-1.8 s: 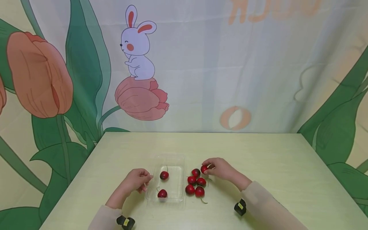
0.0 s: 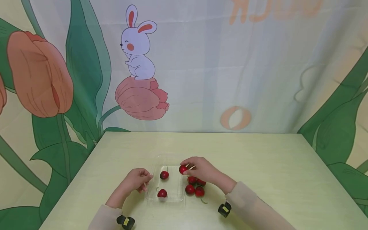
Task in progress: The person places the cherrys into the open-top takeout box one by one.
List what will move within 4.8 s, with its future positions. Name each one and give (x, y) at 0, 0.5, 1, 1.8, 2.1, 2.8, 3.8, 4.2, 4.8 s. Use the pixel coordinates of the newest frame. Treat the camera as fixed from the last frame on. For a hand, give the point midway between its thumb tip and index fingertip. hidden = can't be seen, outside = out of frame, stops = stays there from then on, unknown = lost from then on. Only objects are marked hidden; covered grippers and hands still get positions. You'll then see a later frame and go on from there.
red cherry: (183, 169) (177, 172) (171, 176) (166, 182) stops
right hand: (183, 165) (177, 167) (171, 172) (166, 177) (165, 179) (165, 180) (165, 180) (166, 180) (167, 176)

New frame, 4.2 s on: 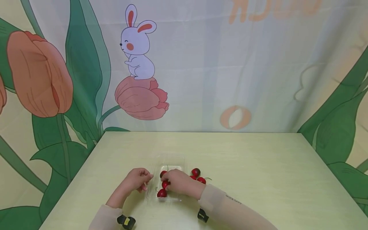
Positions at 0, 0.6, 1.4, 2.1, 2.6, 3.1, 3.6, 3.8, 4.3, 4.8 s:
right hand: (166, 180) (166, 176) (175, 163) (188, 163) (195, 170) (199, 173) stops

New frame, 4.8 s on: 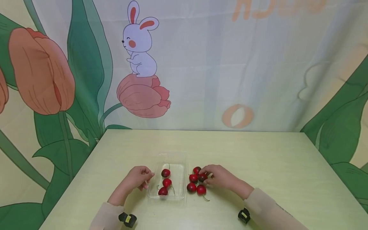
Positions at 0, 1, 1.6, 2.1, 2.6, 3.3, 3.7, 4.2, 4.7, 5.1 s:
red cherry: (202, 177) (194, 167) (186, 166) (178, 164) (170, 162) (168, 161) (167, 164) stops
right hand: (201, 174) (194, 164) (185, 164) (178, 162) (170, 160) (168, 159) stops

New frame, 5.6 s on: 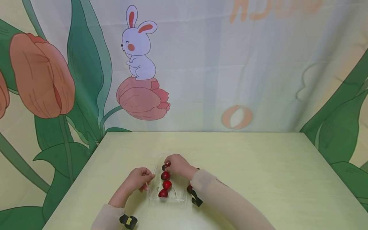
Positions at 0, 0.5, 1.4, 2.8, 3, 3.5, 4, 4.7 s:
red cherry: (201, 191) (201, 191) (201, 191) (201, 191) (201, 191) (201, 192) (201, 192) (197, 184)
right hand: (167, 163) (168, 160) (182, 160) (198, 182) (199, 185) (198, 186) (198, 187) (196, 179)

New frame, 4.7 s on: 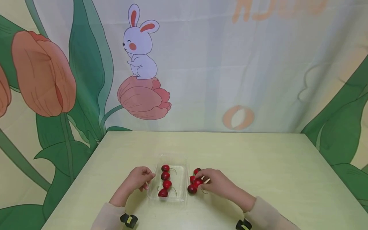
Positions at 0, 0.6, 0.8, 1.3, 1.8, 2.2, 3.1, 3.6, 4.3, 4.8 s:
red cherry: (198, 183) (185, 177) (180, 177) (169, 180) (163, 182) stops
right hand: (197, 178) (184, 173) (179, 173) (169, 175) (164, 177) stops

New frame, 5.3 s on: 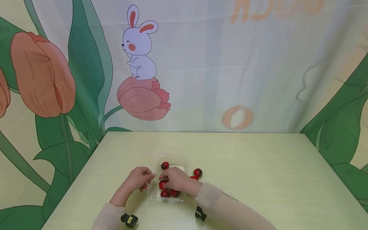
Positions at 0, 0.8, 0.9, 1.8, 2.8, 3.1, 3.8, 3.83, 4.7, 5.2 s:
right hand: (164, 178) (169, 174) (169, 173) (186, 167) (197, 167) (197, 168) (196, 168) (196, 168) (197, 167) (199, 165)

